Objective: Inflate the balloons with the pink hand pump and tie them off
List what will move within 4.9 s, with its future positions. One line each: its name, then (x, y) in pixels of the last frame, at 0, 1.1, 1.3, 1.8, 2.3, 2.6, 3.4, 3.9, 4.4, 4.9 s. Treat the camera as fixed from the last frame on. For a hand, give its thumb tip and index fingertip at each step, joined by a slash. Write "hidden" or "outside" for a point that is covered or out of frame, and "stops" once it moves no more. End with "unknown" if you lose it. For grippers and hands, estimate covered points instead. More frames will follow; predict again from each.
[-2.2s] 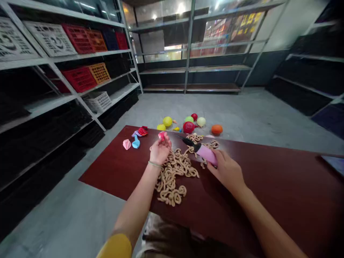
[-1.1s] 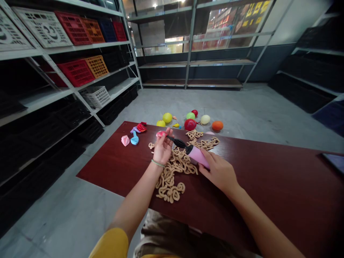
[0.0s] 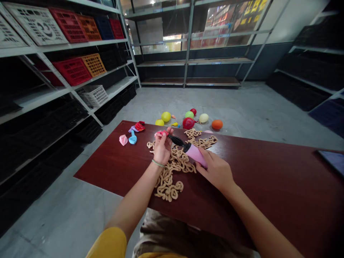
pink Happy Birthday balloon: (160, 134) (162, 136) (165, 135) (152, 108) (172, 108) (155, 106) (131, 105) (145, 124) (155, 126) (133, 121)
left hand: (166, 133)/(164, 135) (166, 131)/(171, 132) (173, 128)/(179, 133) (165, 105)/(168, 116) (191, 124)/(192, 131) (173, 117)/(175, 126) (152, 114)/(153, 120) (163, 130)/(163, 134) (173, 133)/(175, 139) (157, 124)/(157, 129)

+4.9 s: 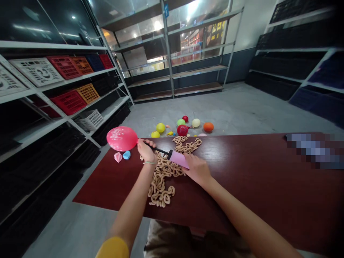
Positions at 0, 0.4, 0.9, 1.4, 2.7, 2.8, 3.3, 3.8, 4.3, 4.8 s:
pink Happy Birthday balloon: (122, 138) (124, 130) (140, 135) (130, 133) (132, 128) (140, 130) (124, 130) (116, 126) (130, 120) (140, 126)
left hand: (143, 137)/(144, 142) (144, 135)/(144, 139) (157, 142)/(158, 146) (150, 138)/(151, 140) (151, 135)/(152, 139) (158, 138)/(158, 142) (147, 134)/(148, 137) (140, 130)/(141, 133) (151, 130)/(153, 135) (159, 136)/(161, 140)

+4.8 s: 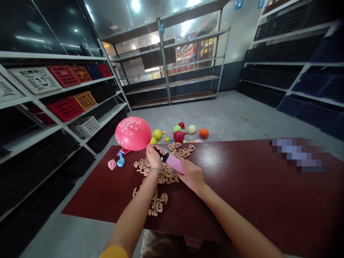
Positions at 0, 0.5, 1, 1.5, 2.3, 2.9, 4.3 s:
pink Happy Birthday balloon: (133, 133) (118, 134) (99, 132) (106, 126) (100, 127) (101, 128) (100, 130)
left hand: (153, 142)/(154, 147) (144, 138)/(146, 143) (132, 134)/(134, 138) (139, 133)/(140, 138) (134, 131)/(137, 136) (135, 131)/(137, 136) (137, 137)/(138, 140)

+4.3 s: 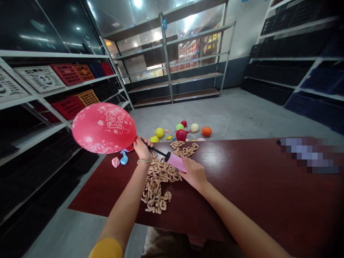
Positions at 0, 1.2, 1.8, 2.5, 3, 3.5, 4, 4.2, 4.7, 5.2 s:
pink Happy Birthday balloon: (104, 128) (117, 134) (126, 138) (138, 119) (128, 127) (111, 135) (123, 126) (113, 127) (132, 130) (107, 138)
left hand: (141, 135)/(141, 138) (145, 133)/(145, 136) (153, 139)/(154, 142) (155, 135)/(155, 139) (153, 136)/(155, 142) (143, 134)/(145, 138) (147, 134)/(148, 138) (141, 131)/(143, 136) (153, 141)/(156, 144) (129, 148)/(133, 150)

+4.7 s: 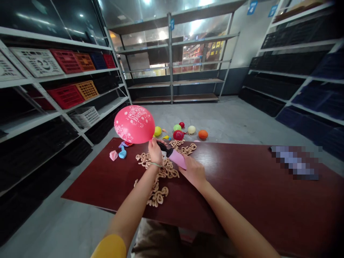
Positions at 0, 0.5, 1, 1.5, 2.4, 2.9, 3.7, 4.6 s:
pink hand pump: (176, 157) (176, 160) (173, 164) stops
pink Happy Birthday balloon: (134, 124) (109, 129) (137, 124) (155, 131) (167, 136) (170, 133) (171, 134) (166, 130)
left hand: (154, 136)/(157, 140) (129, 142)/(132, 144) (144, 143)/(144, 149) (152, 149)/(147, 154) (158, 154)/(153, 159) (156, 149)/(157, 155) (155, 149)/(159, 154) (154, 147)/(154, 154)
right hand: (181, 164)/(182, 154) (180, 166)/(180, 155) (177, 172)/(175, 158) (168, 156)/(157, 152) (158, 150)/(156, 151) (159, 147)/(157, 148) (159, 147)/(159, 148) (161, 153)/(151, 150)

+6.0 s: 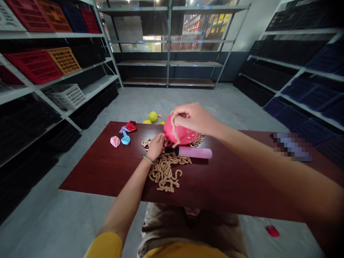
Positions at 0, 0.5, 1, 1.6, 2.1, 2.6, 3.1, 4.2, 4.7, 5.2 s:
pink Happy Birthday balloon: (181, 130) (177, 129) (171, 120) (159, 111) (170, 111) (193, 106) hidden (189, 115) (188, 115) (191, 117)
short tan cord: (175, 133) (159, 127) (159, 129) (159, 130) (167, 126) (187, 122) (183, 124) (187, 127) (195, 126) (196, 128)
left hand: (165, 133)/(165, 142) (162, 134)/(164, 139) (157, 132)/(160, 138) (153, 130)/(157, 136) (160, 128)/(163, 135) (180, 121)/(181, 126) unknown
right hand: (175, 118)/(176, 123) (160, 121)/(164, 124) (160, 128)/(165, 131) (161, 129)/(163, 132) (174, 126)/(177, 122) (196, 125)/(192, 127) (184, 134)/(184, 130) (197, 127)/(199, 130) (203, 123)/(202, 128) (205, 122)/(205, 126)

